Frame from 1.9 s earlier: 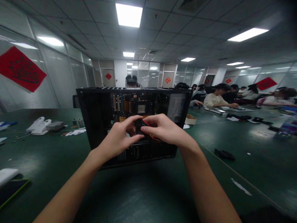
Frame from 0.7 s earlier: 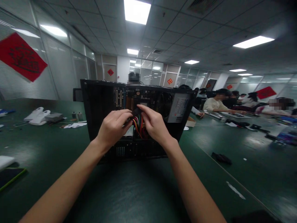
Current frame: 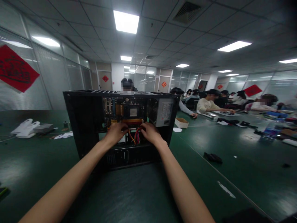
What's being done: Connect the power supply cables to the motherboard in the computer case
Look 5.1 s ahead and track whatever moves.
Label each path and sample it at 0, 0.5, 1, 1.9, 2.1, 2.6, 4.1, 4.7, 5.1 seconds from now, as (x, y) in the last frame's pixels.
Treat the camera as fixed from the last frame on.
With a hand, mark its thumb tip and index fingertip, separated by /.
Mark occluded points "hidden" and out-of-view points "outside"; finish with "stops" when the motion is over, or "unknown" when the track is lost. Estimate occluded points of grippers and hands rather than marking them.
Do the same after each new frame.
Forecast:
left hand: (128, 129)/(129, 129) (129, 132)/(131, 131) (129, 131)/(129, 131) (135, 151)/(129, 151) (132, 153)/(127, 154) (130, 130)/(127, 133) (130, 133)/(128, 138) (130, 133)/(128, 138) (129, 131)/(127, 134)
right hand: (142, 129)/(140, 127) (139, 133)/(139, 132) (138, 136)/(138, 134) (139, 137)/(138, 135) (138, 137)/(135, 135) (135, 135)/(132, 133) (136, 133)/(135, 131) stops

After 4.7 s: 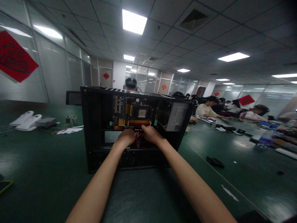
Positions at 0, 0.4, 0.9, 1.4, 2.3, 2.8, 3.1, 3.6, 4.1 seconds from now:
left hand: (138, 133)/(135, 138) (137, 131)/(134, 134) (136, 130)/(133, 133) (137, 130)/(134, 135) (137, 148)/(137, 148) (136, 153)/(137, 147) (135, 154)/(137, 148) (135, 155)/(138, 148) (138, 150)/(139, 149)
right hand: (143, 133)/(142, 131) (143, 133)/(141, 131) (145, 132)/(142, 132) (147, 132)/(143, 133) (152, 145)/(157, 147) (152, 150)/(158, 150) stops

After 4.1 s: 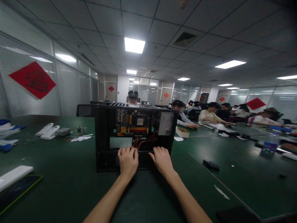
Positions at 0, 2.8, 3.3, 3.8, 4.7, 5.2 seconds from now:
black computer case: (135, 137) hidden hidden (127, 144) (132, 133) (138, 133)

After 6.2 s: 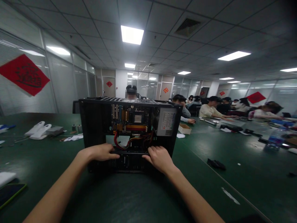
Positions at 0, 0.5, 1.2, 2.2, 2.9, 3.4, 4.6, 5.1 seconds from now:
multicolored power cable bundle with connector: (117, 139) (117, 138) (144, 125) (132, 130) (126, 133) (130, 128) (131, 135) (136, 139)
left hand: (118, 157)/(113, 159) (116, 150)/(114, 150) (135, 139)/(133, 118) (131, 142)/(134, 123) (127, 143)/(133, 125) (128, 136)/(132, 117) (128, 131)/(130, 129) (130, 135)/(132, 133)
right hand: (143, 156)/(150, 155) (115, 147)/(118, 144) (134, 127)/(132, 131) (131, 133)/(131, 139) (128, 142)/(125, 139) (129, 136)/(126, 135) (135, 131)/(130, 126) (144, 136)/(140, 134)

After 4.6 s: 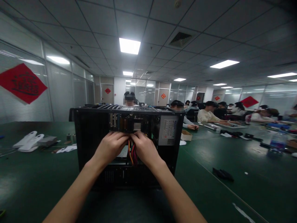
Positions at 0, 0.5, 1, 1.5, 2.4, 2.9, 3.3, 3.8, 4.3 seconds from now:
multicolored power cable bundle with connector: (131, 147) (136, 150) (137, 151) (136, 152) (136, 152) (136, 153) (136, 153) (133, 150) (133, 150)
left hand: (127, 141)/(130, 139) (129, 145)/(132, 143) (132, 146)/(136, 145) (130, 147)/(135, 147) stops
right hand: (135, 141)/(129, 136) (144, 146)/(141, 143) (143, 147)/(141, 146) (142, 149)/(141, 147) (142, 149)/(141, 148) (141, 150)/(141, 149) (142, 151)/(141, 149) (139, 145)/(136, 145) (139, 146)/(136, 144)

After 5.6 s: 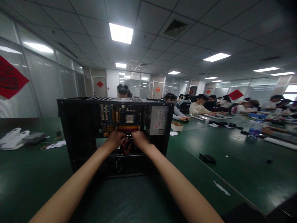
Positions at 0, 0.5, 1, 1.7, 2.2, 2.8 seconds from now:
left hand: (125, 138)/(127, 138) (125, 138)/(127, 139) (124, 142)/(125, 145) (125, 156)/(125, 155) stops
right hand: (136, 138)/(133, 137) (136, 138)/(134, 138) (138, 141)/(140, 143) (142, 157)/(145, 157) (141, 156)/(144, 156) (146, 157)/(149, 157)

